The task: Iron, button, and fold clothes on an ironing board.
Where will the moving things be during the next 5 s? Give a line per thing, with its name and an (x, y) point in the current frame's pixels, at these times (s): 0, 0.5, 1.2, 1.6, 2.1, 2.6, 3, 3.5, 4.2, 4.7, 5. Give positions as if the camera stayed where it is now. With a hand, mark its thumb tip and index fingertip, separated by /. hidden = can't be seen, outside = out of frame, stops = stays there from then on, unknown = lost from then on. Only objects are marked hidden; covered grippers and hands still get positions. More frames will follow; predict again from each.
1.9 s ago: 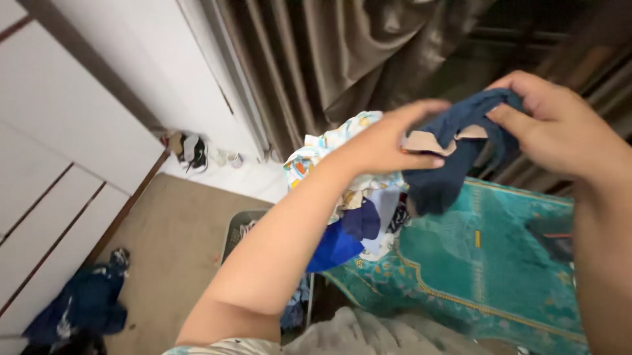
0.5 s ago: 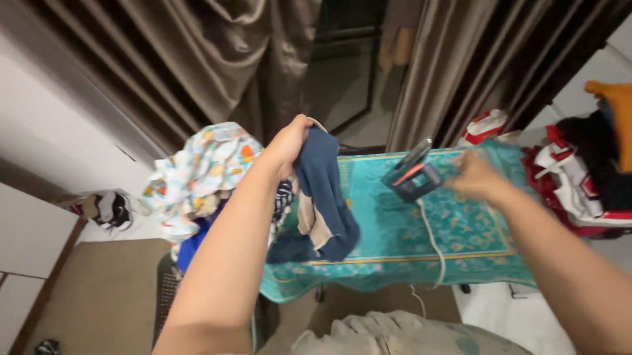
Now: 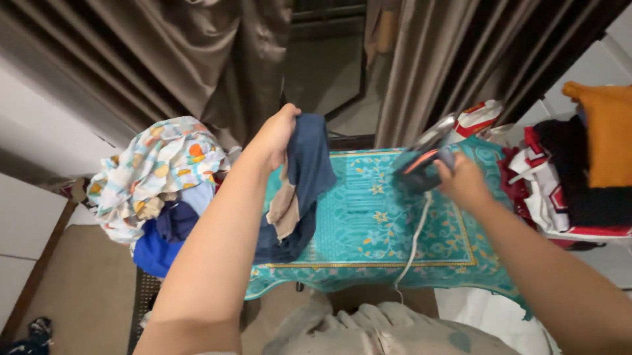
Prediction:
navy boxer briefs with beige waistband: (299, 187) (329, 175) (380, 160) (402, 137) (346, 156) (339, 154) (338, 165) (332, 208) (341, 143) (346, 191) (347, 193)
dark gray and orange clothes iron: (425, 163) (451, 164) (452, 159) stops
left hand: (297, 109)/(308, 123) (340, 95)/(346, 108) (305, 143)/(301, 154) (256, 147)/(256, 154) (216, 133)/(220, 127) (242, 143)/(254, 142) (260, 169)/(250, 165) (257, 240)/(244, 238) (202, 115)/(207, 116) (260, 232)/(259, 229) (263, 232)/(253, 233)
right hand: (434, 165)/(444, 165) (455, 172)/(482, 165) (466, 73)/(463, 87) (553, 67)/(535, 85) (457, 133)/(465, 126) (416, 218)/(404, 203) (440, 220)/(427, 203) (423, 247)/(430, 237) (460, 125)/(462, 120) (431, 230)/(453, 222) (451, 240)/(461, 232)

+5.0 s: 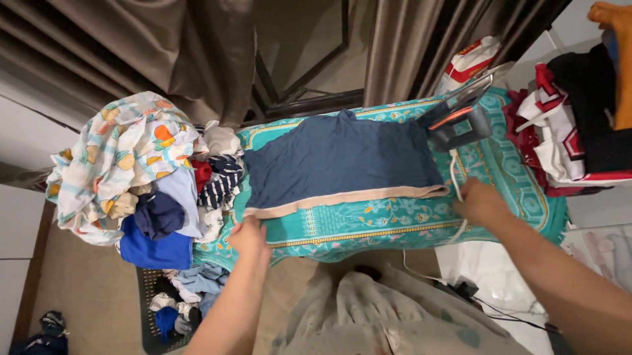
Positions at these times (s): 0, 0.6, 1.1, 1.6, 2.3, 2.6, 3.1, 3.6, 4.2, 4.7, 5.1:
navy boxer briefs with beige waistband: (341, 165) (338, 166) (331, 168) (325, 166) (338, 140) (335, 113) (342, 94) (364, 156) (317, 187) (320, 152) (329, 136)
dark gray and orange clothes iron: (457, 118) (483, 110) (512, 102) (455, 151) stops
left hand: (255, 216)/(245, 217) (404, 200)/(412, 185) (424, 200)/(437, 193) (414, 157)/(416, 168) (416, 116)/(425, 116) (251, 42)/(297, 41) (279, 110)/(324, 125) (225, 92)/(257, 87) (276, 132)/(289, 147) (163, 97)/(197, 103) (135, 95)/(158, 101)
right hand: (452, 207)/(464, 197) (491, 122)/(508, 119) (503, 140)/(518, 135) (419, 166)/(440, 156) (369, 151)/(359, 135) (371, 123)/(364, 124) (357, 43)/(334, 1) (435, 123)/(429, 112) (346, 93)/(329, 95) (394, 113)/(374, 139) (452, 66)/(390, 58)

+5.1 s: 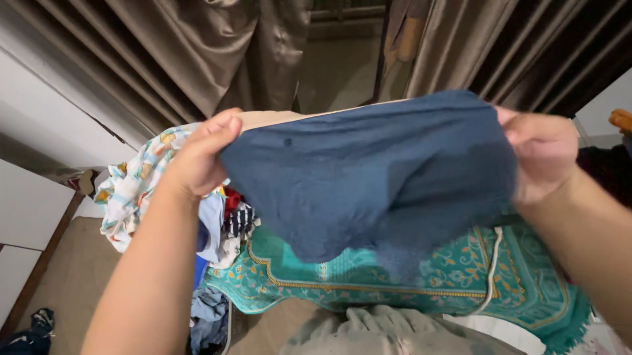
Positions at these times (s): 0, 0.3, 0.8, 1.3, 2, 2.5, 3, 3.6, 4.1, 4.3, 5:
navy boxer briefs with beige waistband: (370, 177) (355, 193) (382, 187) (369, 149) (369, 199) (372, 206) (378, 205) (374, 208) stops
dark gray and orange clothes iron: (504, 206) (504, 206) (504, 206) (504, 206) (504, 206) (504, 206) (531, 181) (473, 151) (415, 154) (412, 171) (419, 176)
left hand: (235, 121)/(248, 127) (249, 127)/(251, 134) (245, 178)/(234, 178) (231, 135)/(225, 134) (273, 250)/(277, 226) (284, 268)/(289, 250) (356, 235)/(365, 217) (352, 218)/(349, 217) (343, 219)/(334, 195) stops
right hand: (507, 137)/(453, 123) (455, 164)/(484, 161) (510, 161)/(503, 175) (474, 126)/(499, 113) (480, 260)/(469, 244) (490, 219)/(532, 213) (508, 196)/(525, 197) (470, 164)/(486, 165) (410, 179)/(426, 176) (417, 222)/(427, 210) (426, 232)/(434, 220)

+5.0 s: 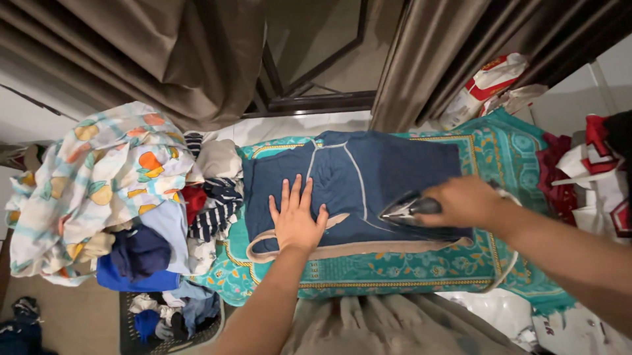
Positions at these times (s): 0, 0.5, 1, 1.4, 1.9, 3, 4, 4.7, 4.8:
navy boxer briefs with beige waistband: (354, 194) (354, 194) (350, 195) (345, 197) (344, 200) (331, 204) (333, 207) (346, 195) (346, 195)
dark gray and orange clothes iron: (420, 212) (424, 175) (415, 174) (320, 205) (295, 219) (245, 240) (337, 155) (429, 171) (421, 181)
left hand: (322, 208)/(308, 179) (321, 207)/(308, 179) (304, 234)/(298, 215) (237, 242)/(228, 237) (239, 256)/(234, 254) (226, 259)/(219, 264) (236, 256)/(227, 263) (297, 199)/(284, 174) (313, 202)/(296, 172)
right hand: (419, 222)/(428, 204) (412, 164)/(438, 156) (403, 152)/(425, 136) (320, 195)/(333, 177) (305, 219)/(317, 199) (254, 243)/(266, 219) (327, 143)/(350, 128) (419, 154)/(445, 146) (411, 171)/(431, 162)

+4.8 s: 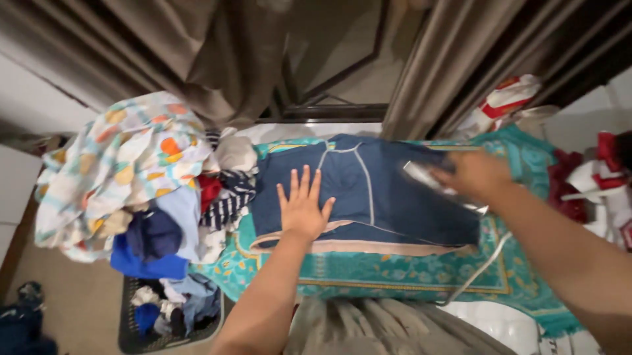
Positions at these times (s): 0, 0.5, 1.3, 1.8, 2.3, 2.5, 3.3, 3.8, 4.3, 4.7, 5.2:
navy boxer briefs with beige waistband: (363, 197) (363, 197) (363, 197) (363, 197) (372, 192) (367, 188) (319, 182) (320, 184) (386, 177) (404, 122) (382, 185)
dark gray and orange clothes iron: (442, 182) (402, 212) (497, 192) (546, 167) (546, 174) stops
left hand: (333, 199)/(318, 169) (324, 198)/(318, 173) (334, 204)/(321, 173) (334, 204)/(322, 176) (358, 213)/(357, 208) (357, 217)/(358, 214) (255, 189)/(291, 183) (297, 219)/(282, 216) (331, 146)/(323, 136) (335, 133)/(349, 121) (327, 217)/(334, 206)
right hand: (432, 174)/(451, 167) (388, 216)/(401, 202) (479, 162)/(506, 158) (573, 171)/(558, 171) (541, 190)/(566, 203) (465, 215)/(496, 214) (281, 235)/(288, 217) (353, 206)/(369, 190) (436, 117)/(439, 104) (461, 126)/(462, 114) (431, 221)/(427, 214)

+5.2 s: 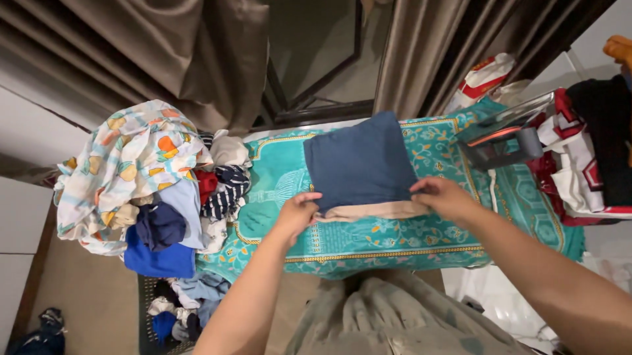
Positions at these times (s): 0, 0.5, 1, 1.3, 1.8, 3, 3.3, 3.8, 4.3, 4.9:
dark gray and orange clothes iron: (504, 140) (492, 114) (358, 191) (350, 198) (338, 169) (367, 151) (344, 169) (373, 178) (465, 124) (475, 133)
left hand: (316, 208)/(322, 197) (336, 216)/(309, 196) (319, 230)/(301, 211) (315, 224)/(302, 212) (318, 224)/(308, 225) (306, 207)/(307, 222) (303, 206)/(305, 221) (279, 190)/(286, 198) (356, 190)/(346, 160) (330, 176)/(289, 158)
right hand: (416, 200)/(412, 194) (506, 122)/(523, 116) (353, 200)/(364, 179) (348, 208)/(360, 187) (336, 181)/(356, 161) (361, 146)/(387, 133) (338, 174)/(357, 158) (374, 183)/(393, 167) (483, 100)/(485, 115) (502, 143)/(498, 139)

